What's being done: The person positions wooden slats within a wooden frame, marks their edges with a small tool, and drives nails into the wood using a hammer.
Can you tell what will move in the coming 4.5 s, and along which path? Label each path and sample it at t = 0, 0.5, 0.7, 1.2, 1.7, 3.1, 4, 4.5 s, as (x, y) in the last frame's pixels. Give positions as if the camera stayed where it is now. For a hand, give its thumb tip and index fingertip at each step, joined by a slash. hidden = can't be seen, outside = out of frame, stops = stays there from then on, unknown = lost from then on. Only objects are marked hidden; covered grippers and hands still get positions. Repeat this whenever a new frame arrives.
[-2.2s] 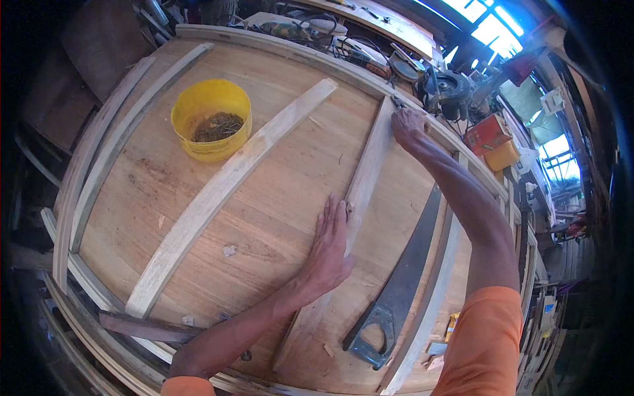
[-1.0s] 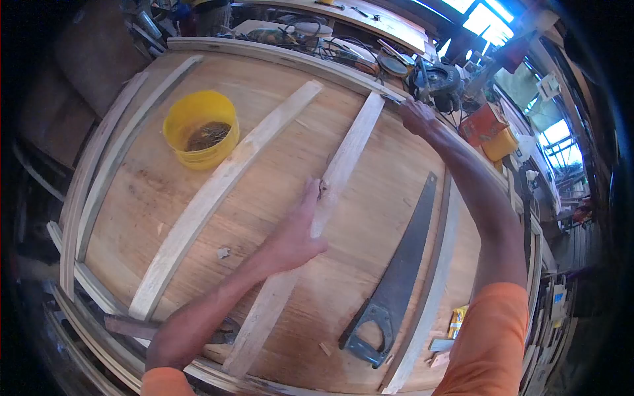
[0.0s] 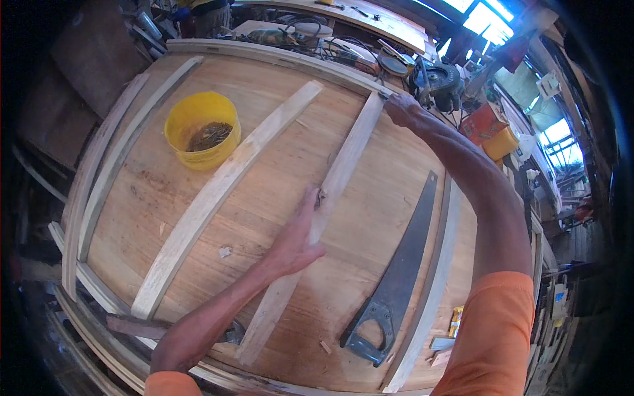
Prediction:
metal pliers: (387, 98) (385, 98) (386, 97) (386, 100) (397, 109) (384, 98) (393, 100) (386, 98)

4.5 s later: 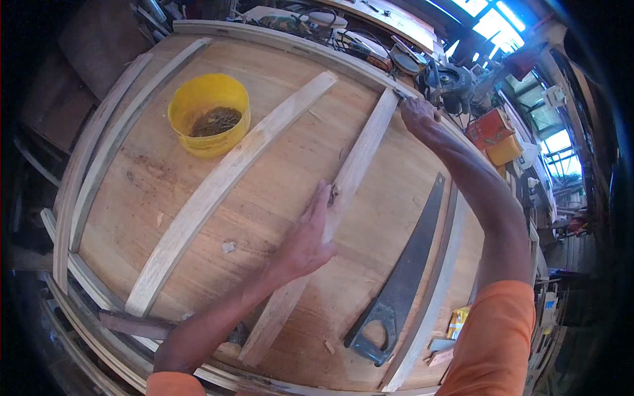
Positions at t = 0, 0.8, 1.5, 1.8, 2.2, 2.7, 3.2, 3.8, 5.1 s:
left hand: (329, 239)/(321, 179) (333, 241)/(321, 180) (333, 239)/(325, 177) (335, 240)/(329, 179) (337, 243)/(333, 188) stops
right hand: (410, 111)/(412, 108) (415, 104)/(416, 105) (418, 101)/(422, 99) (416, 103)/(424, 91) (412, 101)/(423, 90) (403, 111)/(406, 108) (410, 105)/(411, 105) (412, 109)/(411, 109) (406, 111)/(407, 110)

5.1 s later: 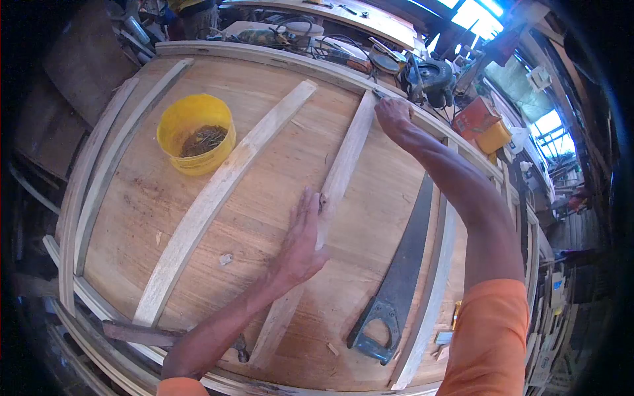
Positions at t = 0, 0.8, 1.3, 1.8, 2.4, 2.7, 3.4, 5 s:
metal pliers: (379, 97) (390, 104) (418, 113) (388, 99) (378, 97) (376, 95) (380, 95) (391, 157)
wooden slat with a dark knot: hidden (326, 208) (346, 203) (343, 203) (343, 202) (344, 200) (344, 203) (331, 226)
right hand: (387, 111)/(388, 109) (390, 106)/(395, 121) (414, 112)/(417, 127) (394, 108)/(393, 106) (381, 109)/(381, 106) (378, 106)/(379, 103) (385, 100)/(387, 99) (385, 179)/(391, 164)

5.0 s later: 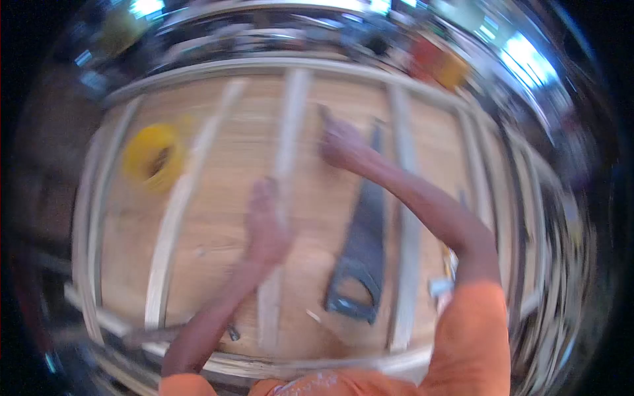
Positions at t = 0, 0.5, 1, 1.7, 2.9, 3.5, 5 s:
left hand: (283, 218)/(267, 181) (293, 216)/(272, 184) (301, 215)/(292, 180) (287, 217)/(271, 182) (127, 112)/(131, 110) (163, 117)/(162, 114) (128, 195)/(134, 173)
right hand: (325, 141)/(329, 126) (547, 237)/(537, 232) (482, 307)/(481, 299) (349, 118)/(347, 116) (319, 128)/(324, 121) (385, 141)/(393, 138) (492, 298)/(491, 293)

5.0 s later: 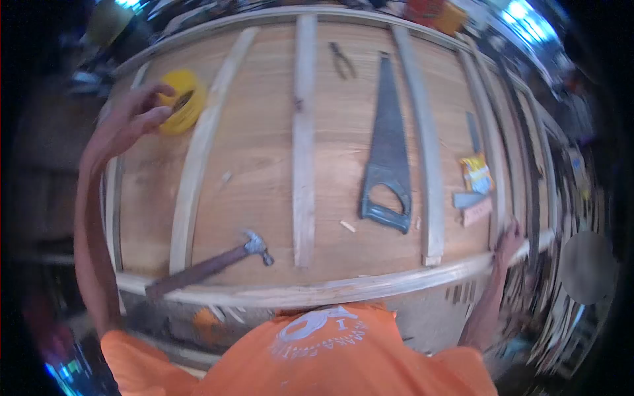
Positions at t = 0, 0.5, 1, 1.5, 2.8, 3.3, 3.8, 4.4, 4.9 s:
metal pliers: (342, 59) (342, 59) (342, 59) (342, 59) (342, 59) (342, 59) (342, 59) (346, 27) (324, 11)
claw hammer with wooden handle: (210, 267) (206, 267) (286, 109) (351, 16) (348, 17) (362, 147) (320, 174) stops
wooden slat with a dark knot: (303, 119) (303, 119) (303, 119) (311, 118) (291, 125) (283, 126) (286, 129) (293, 130) (302, 130)
left hand: (163, 107)/(168, 91) (229, 265)/(224, 253) (298, 77)/(299, 82) (320, 34)/(288, 17) (310, 48)/(290, 31) (310, 48)/(293, 32) (310, 50)/(288, 29) stops
right hand: (513, 217)/(511, 214) (506, 209)/(503, 200) (277, 168)/(274, 136) (335, 15)/(346, 11) (329, 12)/(329, 8) (352, 138)/(350, 118) (335, 100)/(339, 95) (339, 30)/(350, 36) (328, 12)/(334, 10)

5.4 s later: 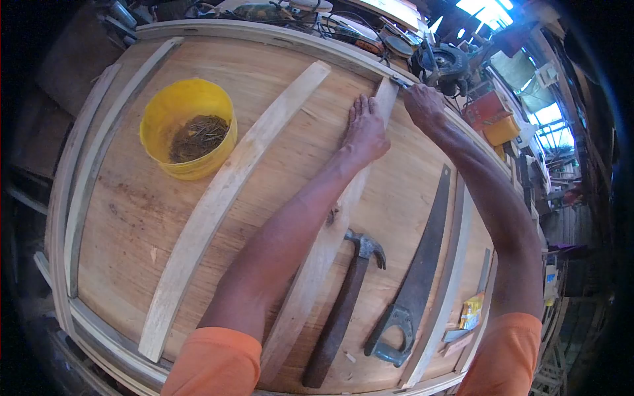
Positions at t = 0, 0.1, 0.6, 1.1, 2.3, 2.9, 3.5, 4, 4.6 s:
metal pliers: (402, 84) (401, 84) (399, 84) (397, 83) (404, 96) (404, 89) (465, 265) (482, 267) (478, 280)
wooden slat with a dark knot: (333, 224) (333, 224) (334, 225) (334, 226) (328, 225) (326, 224) (286, 173) (344, 265) (344, 265)
left hand: (382, 134)/(368, 94) (382, 135)/(368, 95) (382, 135)/(368, 94) (382, 134)/(369, 94) (383, 135)/(370, 95) (384, 133)/(372, 96) (383, 119)/(376, 88) (491, 253)/(503, 217) outside
right hand: (413, 97)/(416, 96) (412, 97)/(413, 98) (405, 99)/(407, 96) (406, 94)/(407, 94) (409, 82)/(402, 89) (404, 87)/(405, 100) (460, 279)/(459, 281) (485, 269)/(484, 268) (519, 295)/(522, 293)

